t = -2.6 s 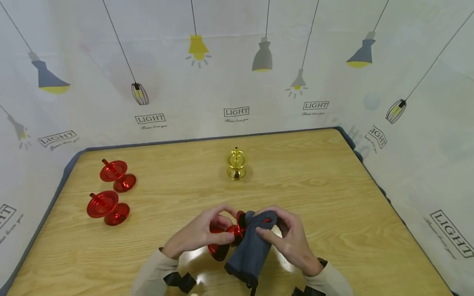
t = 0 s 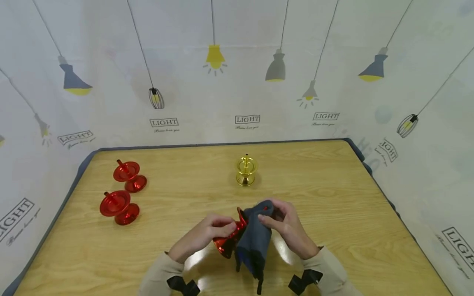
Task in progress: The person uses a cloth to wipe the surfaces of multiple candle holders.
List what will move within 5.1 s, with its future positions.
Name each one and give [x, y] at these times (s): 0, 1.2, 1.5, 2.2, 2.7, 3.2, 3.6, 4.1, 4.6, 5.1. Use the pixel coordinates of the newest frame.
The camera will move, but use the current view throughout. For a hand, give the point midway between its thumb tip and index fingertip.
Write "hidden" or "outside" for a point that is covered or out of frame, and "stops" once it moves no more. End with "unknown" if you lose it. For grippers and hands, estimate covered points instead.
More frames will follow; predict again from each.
red metallic candle holder: [238, 229] [245, 233] [244, 232] [246, 233] [246, 235] [241, 227] [242, 234] [242, 231] [242, 239] [232, 219]
dark blue-gray cloth: [254, 238] [265, 241] [263, 241] [266, 241] [266, 243] [258, 238] [261, 243] [259, 240] [262, 247] [261, 233]
left hand: [240, 226] [249, 227] [251, 230] [253, 229] [250, 230] [243, 225] [248, 232] [245, 228] [247, 237] [237, 216]
right hand: [257, 209] [265, 214] [264, 214] [266, 214] [264, 216] [262, 212] [262, 215] [263, 214] [263, 221] [268, 211]

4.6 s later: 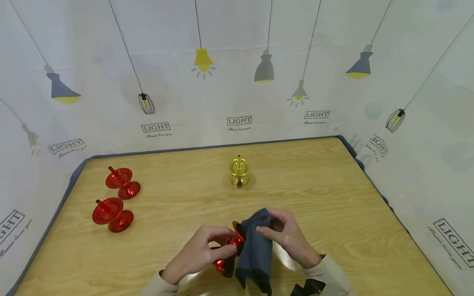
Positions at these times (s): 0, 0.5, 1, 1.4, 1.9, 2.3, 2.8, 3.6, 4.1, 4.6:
red metallic candle holder: [235, 240] [224, 221] [236, 230] [236, 229] [237, 227] [237, 226] [234, 225] [231, 220] [233, 222] [233, 224]
dark blue-gray cloth: [255, 247] [252, 233] [256, 235] [256, 237] [257, 234] [257, 233] [252, 225] [248, 223] [250, 226] [250, 227]
left hand: [239, 238] [229, 217] [238, 223] [236, 224] [240, 222] [239, 223] [239, 220] [234, 216] [235, 220] [236, 220]
right hand: [256, 221] [259, 211] [250, 214] [252, 212] [252, 211] [255, 210] [248, 209] [243, 204] stops

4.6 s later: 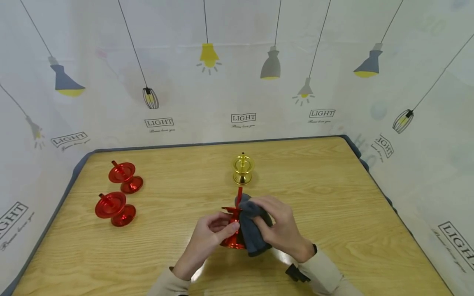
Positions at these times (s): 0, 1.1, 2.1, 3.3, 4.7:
dark blue-gray cloth: [254, 225] [257, 225] [259, 223] stops
right hand: [249, 205] [250, 204] [256, 201] stops

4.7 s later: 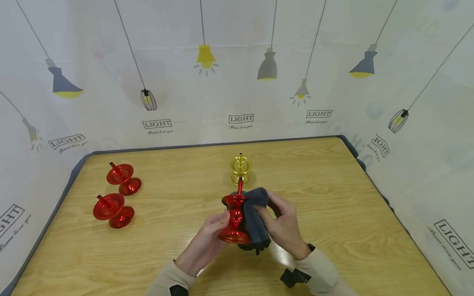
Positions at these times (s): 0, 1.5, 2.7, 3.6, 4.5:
dark blue-gray cloth: [256, 219] [257, 224] [255, 248] stops
right hand: [253, 198] [253, 202] [254, 218] [253, 215] [255, 214]

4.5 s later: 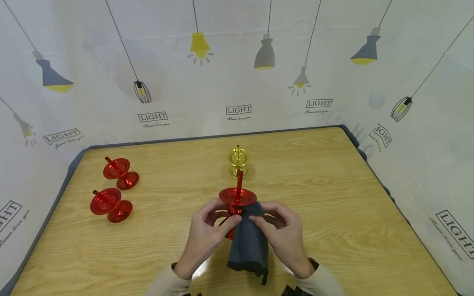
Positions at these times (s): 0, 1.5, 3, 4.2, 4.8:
left hand: [240, 206] [229, 203] stops
right hand: [252, 208] [245, 202] stops

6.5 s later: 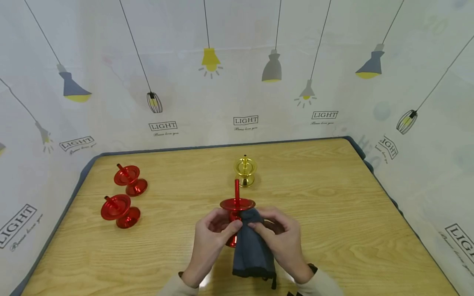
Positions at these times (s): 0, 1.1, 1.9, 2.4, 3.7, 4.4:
red metallic candle holder: [237, 217] [237, 220] [237, 220] [238, 220] [239, 226] [251, 198]
dark blue-gray cloth: [253, 245] [256, 246] [252, 247] [256, 246] [257, 251] [302, 234]
left hand: [240, 213] [238, 214] [239, 216] [237, 213] [244, 219] [252, 193]
right hand: [252, 214] [252, 215] [251, 218] [254, 216] [255, 219] [310, 208]

